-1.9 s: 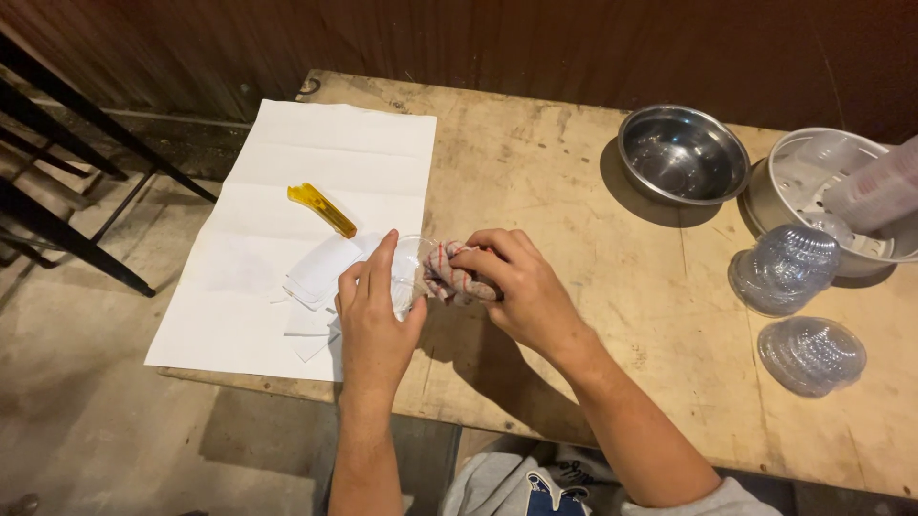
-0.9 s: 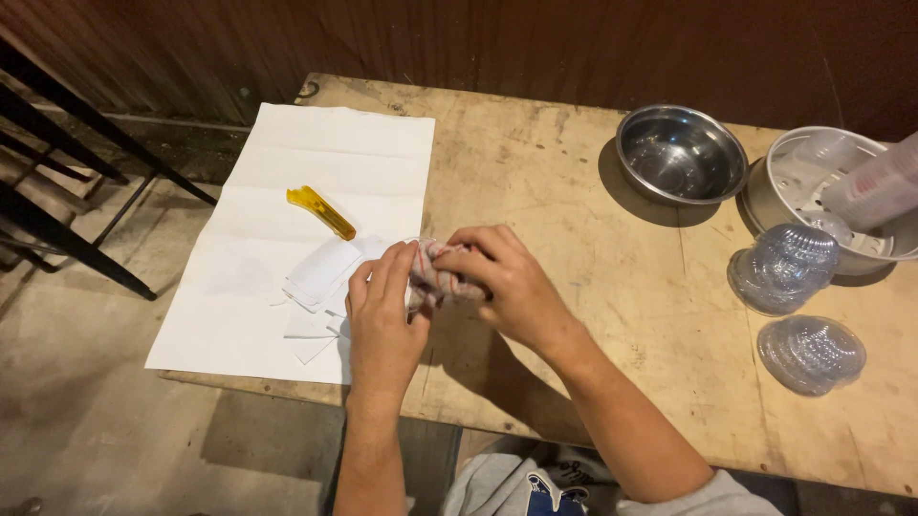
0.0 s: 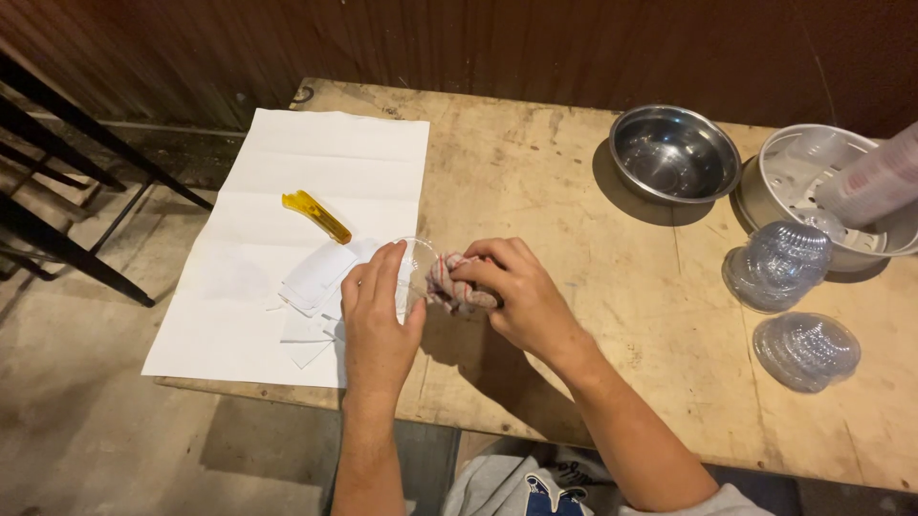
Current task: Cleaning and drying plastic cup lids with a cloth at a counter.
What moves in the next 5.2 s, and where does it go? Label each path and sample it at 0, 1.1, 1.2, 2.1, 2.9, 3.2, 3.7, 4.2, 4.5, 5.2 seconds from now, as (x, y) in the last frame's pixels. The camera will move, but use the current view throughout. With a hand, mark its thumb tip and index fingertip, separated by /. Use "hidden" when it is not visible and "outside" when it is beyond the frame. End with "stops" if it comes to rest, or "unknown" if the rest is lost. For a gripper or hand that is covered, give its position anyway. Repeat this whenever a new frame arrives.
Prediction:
red and white checked cloth: (458, 284) (457, 251) (460, 249) (456, 300) (609, 303) (659, 321) (659, 324) (637, 315) (636, 315) (678, 241)
clear plastic dome lid: (413, 275) (428, 278) (428, 278) (425, 288) (564, 282) (607, 299) (610, 303) (595, 308) stops
left hand: (420, 305)/(402, 242) (431, 318)/(411, 245) (433, 317)/(412, 245) (425, 326)/(427, 267) (569, 322)/(586, 263) (610, 333)/(635, 281) (617, 334)/(636, 285) (608, 336)/(622, 288) (614, 339)/(622, 287) (657, 270)/(671, 209)
right hand: (477, 293)/(456, 279) (468, 258)/(454, 243) (472, 257)/(455, 242) (484, 311)/(451, 293) (633, 316)/(621, 297) (689, 335)/(677, 315) (678, 335)/(675, 315) (660, 325)/(655, 302) (658, 327)/(653, 301) (721, 264)/(709, 219)

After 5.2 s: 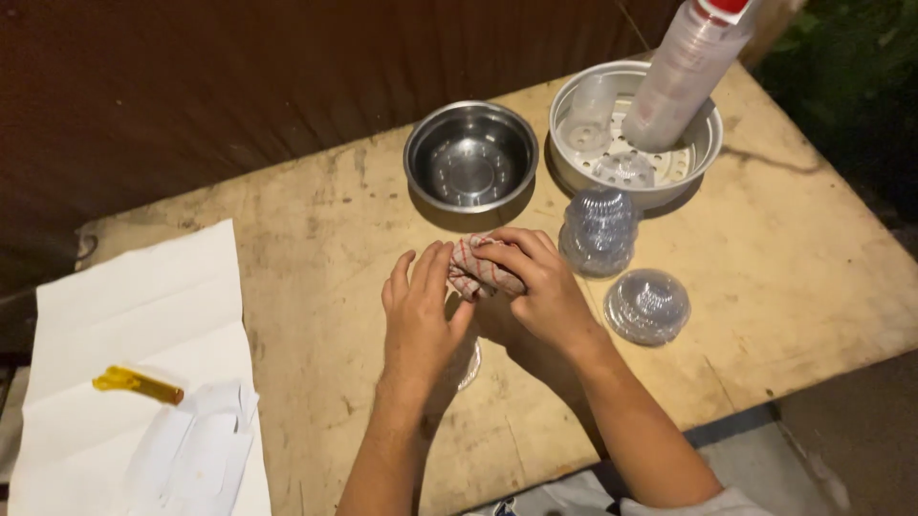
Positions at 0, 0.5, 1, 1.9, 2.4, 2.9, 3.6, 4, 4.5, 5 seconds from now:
red and white checked cloth: (479, 267) (474, 178) stops
clear plastic dome lid: (452, 358) (452, 358) (452, 358) (452, 358) (448, 359) (449, 360) (451, 357) (464, 340) (553, 271) (649, 192)
left hand: (471, 306)/(451, 247) (474, 231)/(452, 172) (478, 225)/(463, 186) (450, 305)/(434, 265) (468, 378)/(441, 336) (467, 383)/(443, 341) (469, 381)/(445, 337) (484, 365)/(460, 318) (571, 294)/(562, 238) (660, 215)/(661, 159)
right hand: (516, 282)/(474, 254) (490, 195)/(468, 154) (477, 197)/(475, 158) (469, 280)/(463, 234) (463, 353)/(457, 335) (464, 360)/(454, 346) (468, 358)/(456, 342) (483, 344)/(472, 324) (578, 271)/(571, 248) (674, 191)/(670, 169)

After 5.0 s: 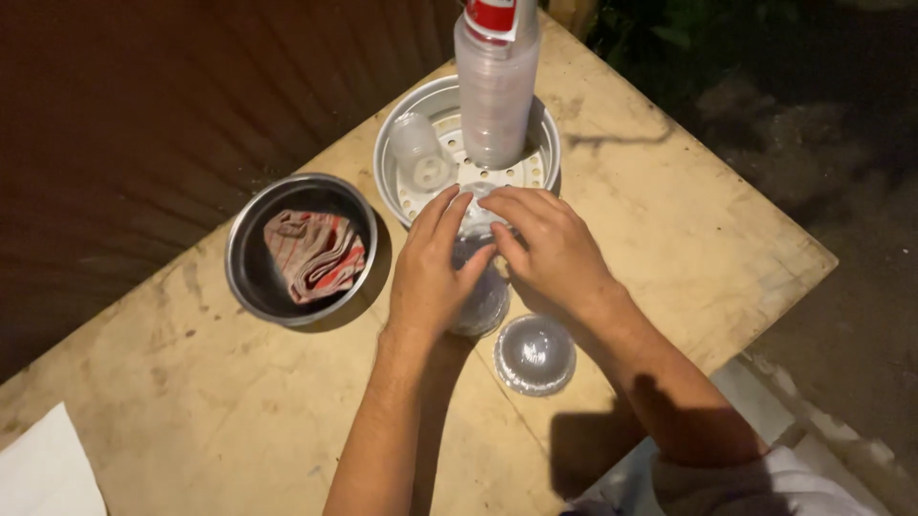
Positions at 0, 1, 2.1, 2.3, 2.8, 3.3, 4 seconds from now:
clear plastic dome lid: (480, 219) (479, 204) (460, 217) stops
left hand: (492, 250)/(468, 194) (498, 220)/(477, 173) (361, 415)/(343, 379) (365, 448)/(345, 413) (368, 463)/(341, 424) (368, 464)/(340, 425) (395, 471)/(364, 424)
right hand: (494, 224)/(481, 203) (499, 198)/(487, 181) (351, 421)/(328, 404) (344, 459)/(320, 445) (357, 455)/(335, 442) (361, 451)/(341, 438) (388, 460)/(367, 435)

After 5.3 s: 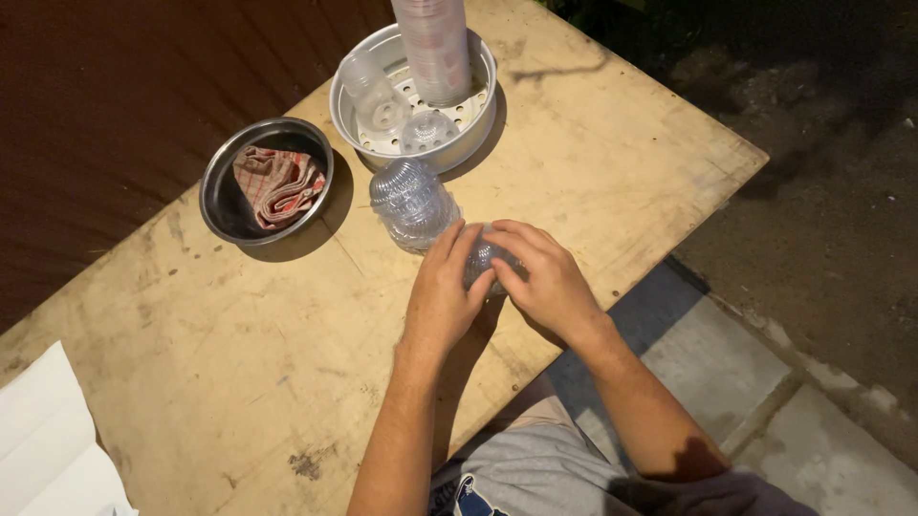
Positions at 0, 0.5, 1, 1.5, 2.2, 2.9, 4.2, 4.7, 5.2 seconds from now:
red and white checked cloth: (278, 185) (278, 185) (278, 185) (278, 185) (278, 185) (278, 185) (278, 185) (266, 161) (268, 162)
clear plastic dome lid: (491, 261) (482, 263) (421, 275) (324, 323) (305, 330) (305, 332) (298, 330) stops
left hand: (492, 275)/(480, 225) (488, 275)/(473, 221) (430, 290)/(399, 237) (333, 342)/(288, 298) (313, 352)/(275, 316) (316, 355)/(276, 320) (264, 226)/(226, 190) (285, 203)/(275, 177) (278, 198)/(279, 183)
right hand: (492, 262)/(482, 236) (484, 263)/(473, 237) (419, 282)/(402, 257) (315, 340)/(289, 321) (302, 349)/(272, 340) (305, 351)/(278, 344) (267, 219)/(240, 192) (282, 197)/(263, 172) (281, 197)/(264, 173)

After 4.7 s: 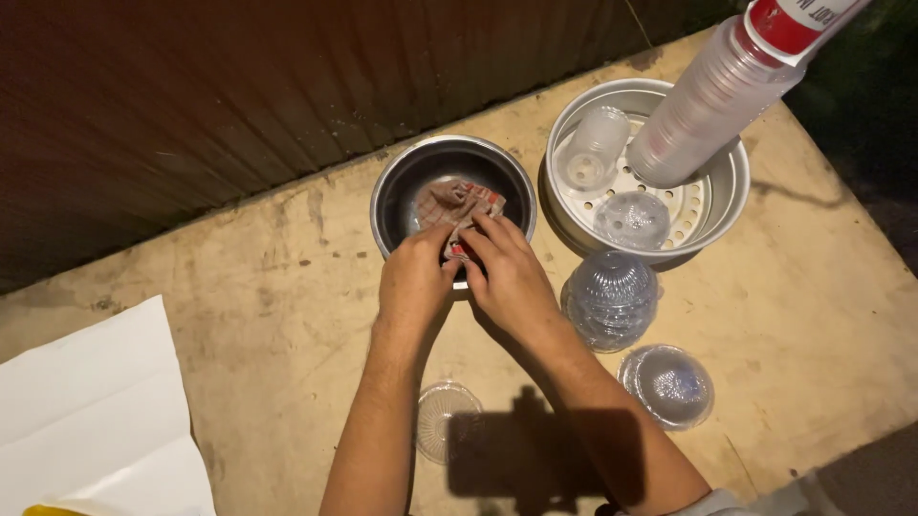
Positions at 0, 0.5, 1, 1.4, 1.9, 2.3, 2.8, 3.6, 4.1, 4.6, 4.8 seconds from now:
red and white checked cloth: (459, 214) (459, 213) (462, 215) (461, 216) (459, 235) (450, 231) (452, 242) (456, 242) (455, 244) (459, 253) (464, 271)
left hand: (460, 263)/(456, 229) (452, 253)/(455, 235) (448, 241)/(460, 229) (455, 237)/(459, 222) (447, 238)/(458, 205) (425, 228)/(431, 188) (433, 225)/(434, 182) (450, 263)/(456, 219) (445, 263)/(452, 225) (443, 277)/(453, 236) (447, 292)/(462, 259)
right hand: (469, 263)/(459, 230) (467, 262)/(458, 230) (461, 266)/(457, 222) (482, 252)/(466, 225) (480, 248)/(464, 209) (458, 266)/(442, 226) (470, 255)/(444, 215) (481, 250)/(460, 222) (478, 251)/(456, 225) (483, 261)/(460, 236) (488, 279)/(467, 257)

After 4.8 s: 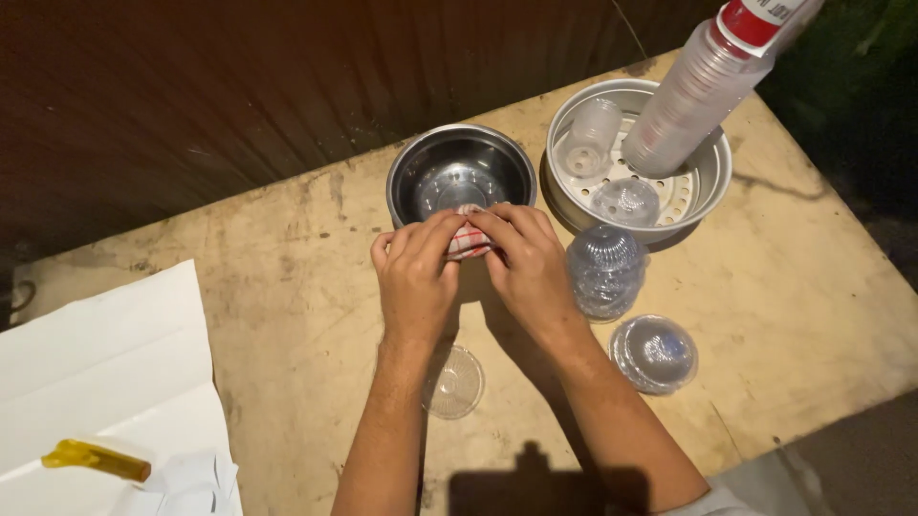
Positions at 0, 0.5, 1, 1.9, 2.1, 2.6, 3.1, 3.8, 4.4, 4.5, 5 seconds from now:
red and white checked cloth: (468, 235) (491, 337) (489, 382) (490, 379) (489, 379) (486, 376) (488, 377) (512, 354) (507, 357) (504, 360) (492, 376)
clear plastic dome lid: (450, 381) (450, 381) (450, 381) (450, 381) (450, 381) (452, 385) (451, 368) (442, 375) (462, 385) (466, 387) (473, 386)
left hand: (451, 254)/(466, 220) (455, 356)/(481, 328) (459, 402)/(478, 375) (464, 406)/(457, 365) (465, 406)/(460, 368) (479, 411)/(452, 353) (481, 399)/(452, 352) (466, 400)/(432, 364) (487, 417)/(459, 378) (491, 422)/(468, 382) (492, 425)/(469, 385)
right hand: (489, 243)/(470, 218) (489, 354)/(479, 328) (502, 380)/(486, 388) (503, 375)/(492, 379) (503, 377)/(492, 381) (506, 372)/(492, 378) (502, 372)/(488, 378) (524, 352)/(518, 353) (521, 357)/(512, 356) (523, 357)/(510, 358) (505, 375)/(495, 379)

